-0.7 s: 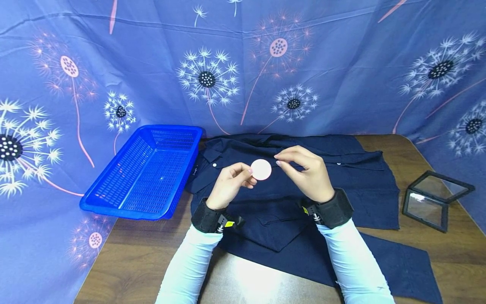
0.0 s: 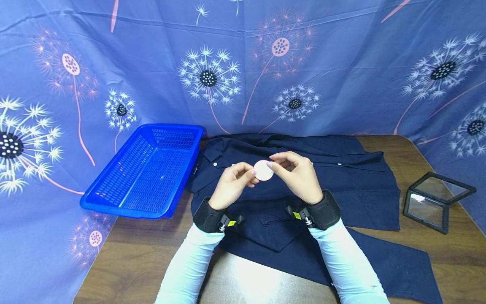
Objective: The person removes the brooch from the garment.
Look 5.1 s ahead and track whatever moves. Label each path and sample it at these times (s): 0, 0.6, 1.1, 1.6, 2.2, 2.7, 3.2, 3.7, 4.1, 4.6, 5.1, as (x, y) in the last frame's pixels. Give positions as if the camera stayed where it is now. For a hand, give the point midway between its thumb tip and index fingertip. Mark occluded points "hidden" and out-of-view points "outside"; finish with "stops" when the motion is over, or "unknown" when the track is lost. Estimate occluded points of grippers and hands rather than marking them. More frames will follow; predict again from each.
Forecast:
right hand: (275, 161) (274, 170) stops

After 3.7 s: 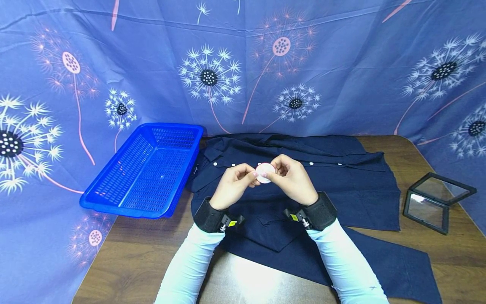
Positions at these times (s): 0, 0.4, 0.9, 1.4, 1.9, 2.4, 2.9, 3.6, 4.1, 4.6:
right hand: (272, 172) (272, 172) (272, 172) (271, 171) (281, 163) (282, 164) (277, 173) stops

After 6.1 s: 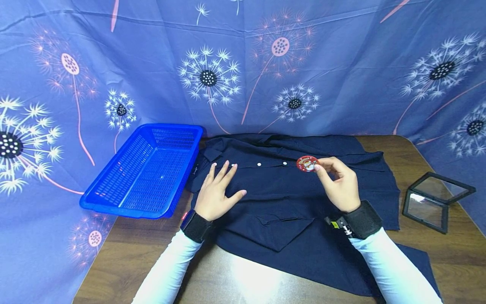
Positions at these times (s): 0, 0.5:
round red brooch with pale back: (307, 164) (332, 170)
left hand: (245, 179) (239, 189)
right hand: (322, 166) (349, 172)

